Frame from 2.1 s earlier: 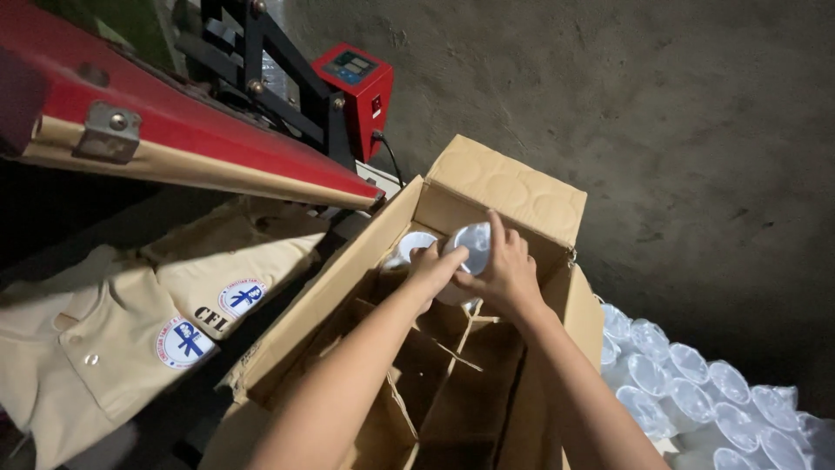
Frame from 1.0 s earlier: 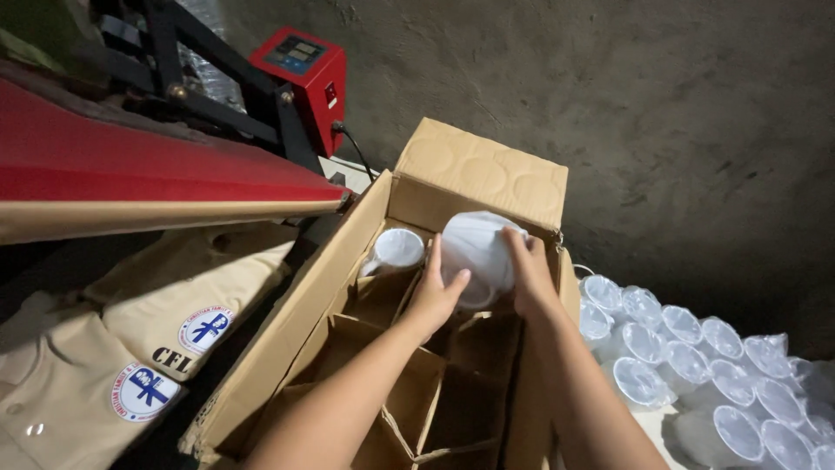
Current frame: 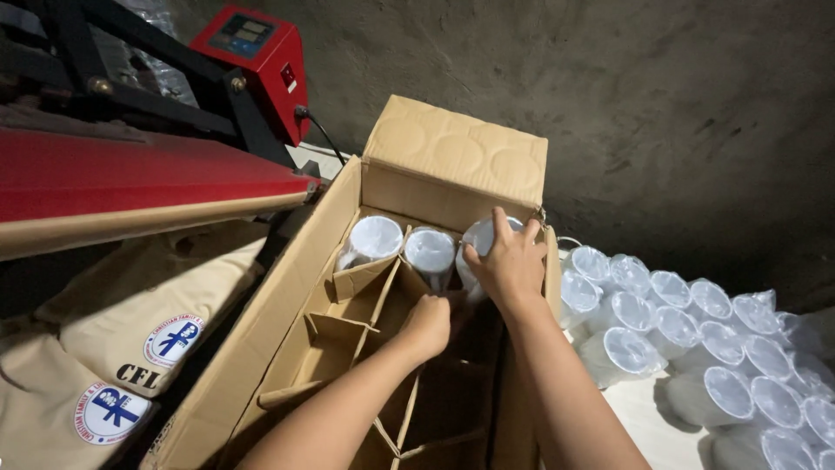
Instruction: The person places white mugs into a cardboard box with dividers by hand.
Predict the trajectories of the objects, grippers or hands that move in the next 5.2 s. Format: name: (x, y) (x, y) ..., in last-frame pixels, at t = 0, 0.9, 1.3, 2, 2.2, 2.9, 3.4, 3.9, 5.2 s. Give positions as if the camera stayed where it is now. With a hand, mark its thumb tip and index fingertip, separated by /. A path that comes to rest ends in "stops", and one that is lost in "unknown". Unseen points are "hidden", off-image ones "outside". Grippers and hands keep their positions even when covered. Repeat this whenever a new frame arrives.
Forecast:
white mug in plastic wrap: (487, 251) (483, 261) (481, 264) (480, 269) (479, 270) (484, 271) stops
left hand: (449, 312)/(453, 310) (444, 291)/(441, 297) (445, 304)/(450, 291) (440, 322)/(445, 308) (433, 330)/(436, 318) (431, 328)/(456, 286) (428, 331)/(455, 287) (418, 299)/(418, 290) (639, 294)/(642, 278)
right hand: (465, 251)/(499, 208) (460, 274)/(498, 232) (455, 279)/(493, 240) (465, 291)/(480, 258) (478, 275)/(481, 262) (457, 297)/(462, 304) (459, 314)/(456, 312) (454, 310)/(452, 308) (645, 298)/(658, 274)

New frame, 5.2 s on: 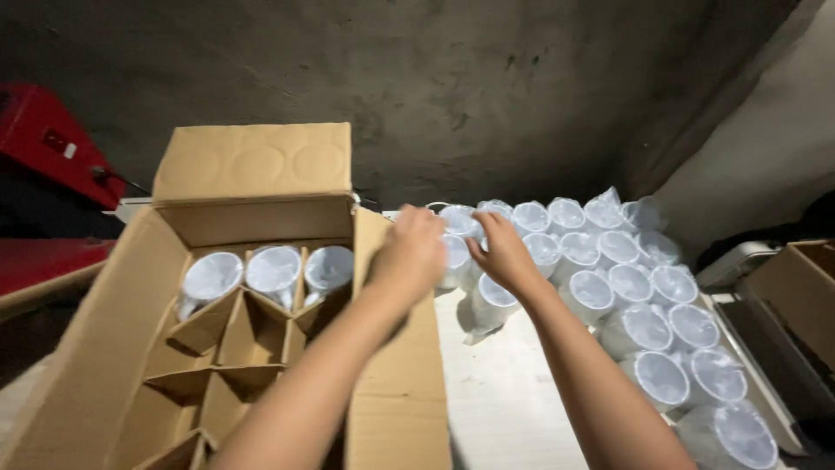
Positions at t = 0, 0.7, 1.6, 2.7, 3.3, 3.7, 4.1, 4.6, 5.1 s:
white mug in plastic wrap: (493, 300) (500, 293) (526, 271) (209, 262) (207, 303) (208, 299) (198, 312) (184, 302) (195, 289)
left hand: (438, 244)/(440, 229) (488, 299)/(468, 290) (520, 277)/(502, 265) (192, 264)/(191, 257) (189, 301)/(188, 296) (191, 295)/(195, 297) (160, 271)/(176, 287) (151, 282)/(179, 273) (183, 293)/(205, 282)
right hand: (465, 242)/(469, 216) (495, 301)/(520, 268) (520, 291)/(528, 269) (194, 309)/(199, 251) (191, 334)/(194, 274) (187, 338)/(190, 257) (206, 347)/(170, 275) (194, 335)/(143, 279) (202, 335)/(187, 245)

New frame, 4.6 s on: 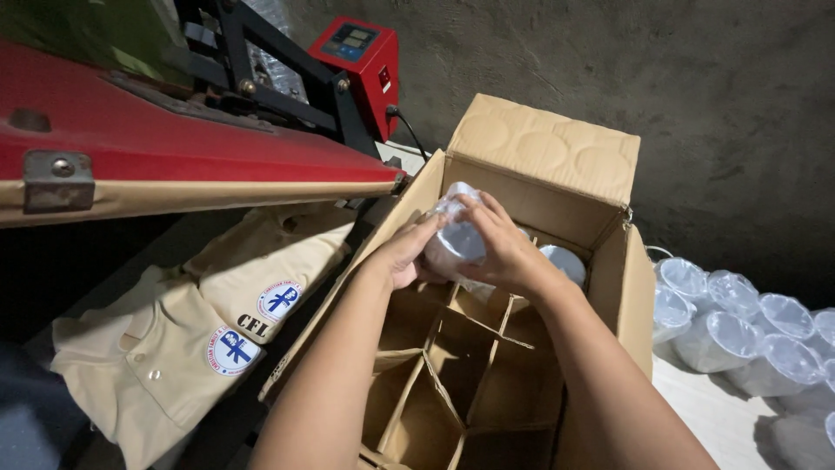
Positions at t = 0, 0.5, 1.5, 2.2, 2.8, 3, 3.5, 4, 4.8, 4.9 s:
white mug in plastic wrap: (457, 240) (460, 233) (453, 262) (433, 275) (432, 271) (430, 265) (427, 270) stops
left hand: (444, 213)/(445, 213) (448, 232)/(455, 229) (434, 244)/(444, 234) (430, 273)/(435, 258) (421, 260)/(429, 260) (418, 265)/(421, 264) (412, 284)/(413, 287) (420, 303)/(417, 294) (424, 292)/(423, 293) (424, 286)/(423, 288)
right hand: (460, 271)/(454, 209) (460, 274)/(479, 193) (458, 292)/(459, 276) (443, 264)/(443, 261) (454, 284)/(448, 279) (446, 286)/(437, 279) (446, 296)/(443, 297) (470, 270)/(469, 240) (448, 310)/(441, 302) (448, 308)/(445, 303)

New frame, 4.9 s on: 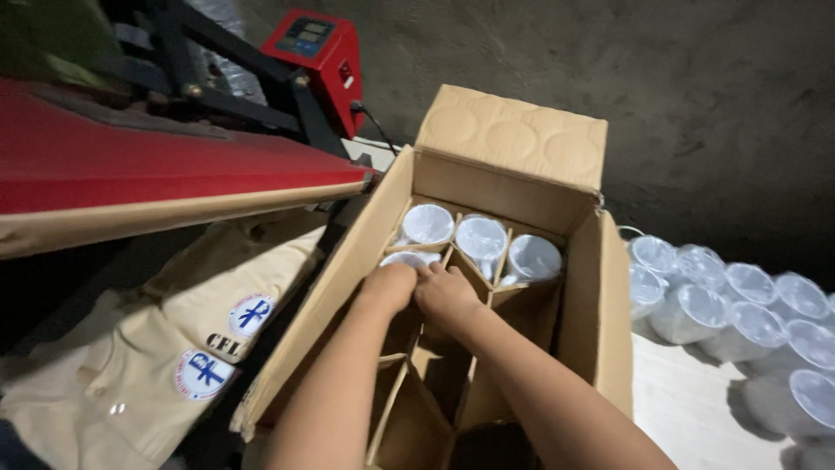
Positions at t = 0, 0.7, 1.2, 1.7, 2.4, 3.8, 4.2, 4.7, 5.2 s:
white mug in plastic wrap: (406, 268) (404, 284) (393, 283) stops
white mug in plastic wrap: hidden outside outside outside outside (626, 246) (453, 264) (456, 283) (458, 283)
left hand: (405, 279)/(404, 281) (413, 254)/(407, 261) (545, 260)/(544, 242) outside/(818, 441) outside (609, 245)/(576, 217) (454, 237)/(430, 238) (456, 264)/(452, 269) (458, 271)/(436, 256)
right hand: (431, 300)/(427, 295) (423, 297)/(417, 287) (568, 268)/(561, 233) outside outside (598, 295)/(652, 197) (454, 296)/(465, 214) (457, 316)/(452, 240) (463, 318)/(457, 241)

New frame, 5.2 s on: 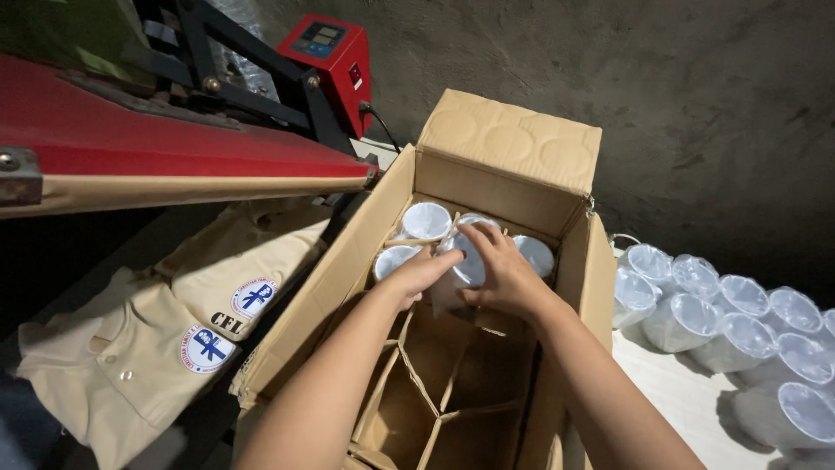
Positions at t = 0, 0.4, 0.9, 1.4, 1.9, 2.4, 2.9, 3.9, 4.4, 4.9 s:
white mug in plastic wrap: (461, 266) (466, 267) (469, 274) (463, 283) (457, 285) (458, 291) stops
left hand: (461, 256)/(442, 245) (471, 260)/(453, 256) (474, 256)/(446, 261) (455, 277)/(453, 265) (445, 284)/(448, 267) (443, 277)/(443, 281) (440, 278)/(443, 281) (416, 319)/(434, 279) (442, 314)/(439, 310) (445, 311)/(445, 271)
right hand: (463, 299)/(461, 226) (461, 291)/(482, 223) (466, 298)/(476, 230) (462, 318)/(454, 249) (458, 320)/(451, 260) (468, 309)/(453, 263) (468, 323)/(455, 267) (468, 306)/(464, 296) (472, 319)/(480, 297) (468, 327)/(476, 304)

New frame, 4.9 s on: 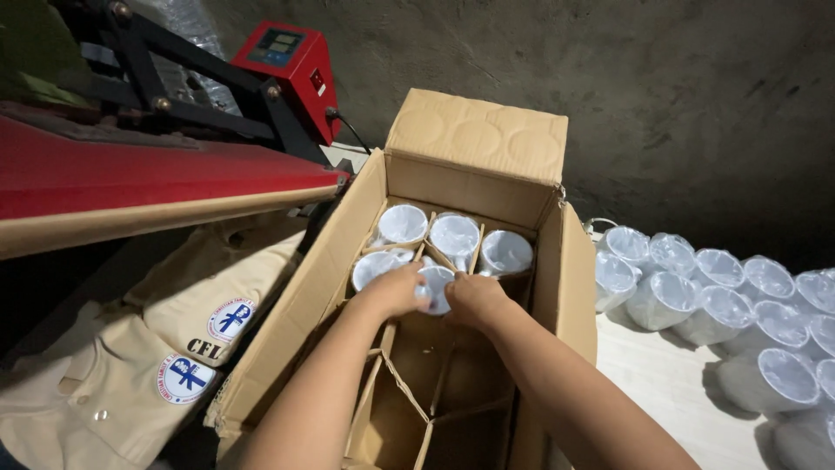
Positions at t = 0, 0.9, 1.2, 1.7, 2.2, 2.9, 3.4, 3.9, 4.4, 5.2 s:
white mug in plastic wrap: (434, 290) (432, 292) (419, 282) (441, 294) stops
white mug in plastic wrap: hidden hidden outside outside outside outside outside outside (743, 274) (524, 268)
left hand: (426, 307)/(423, 267) (418, 307)/(411, 300) (402, 314)/(400, 313) (604, 314)/(604, 294) outside outside outside (826, 458)/(811, 409) (697, 296)/(687, 235) (493, 271)/(506, 232)
right hand: (451, 321)/(457, 296) (452, 310)/(456, 306) (439, 308)/(440, 299) (652, 306)/(663, 287) outside outside outside outside (754, 277)/(749, 260) (545, 269)/(547, 261)

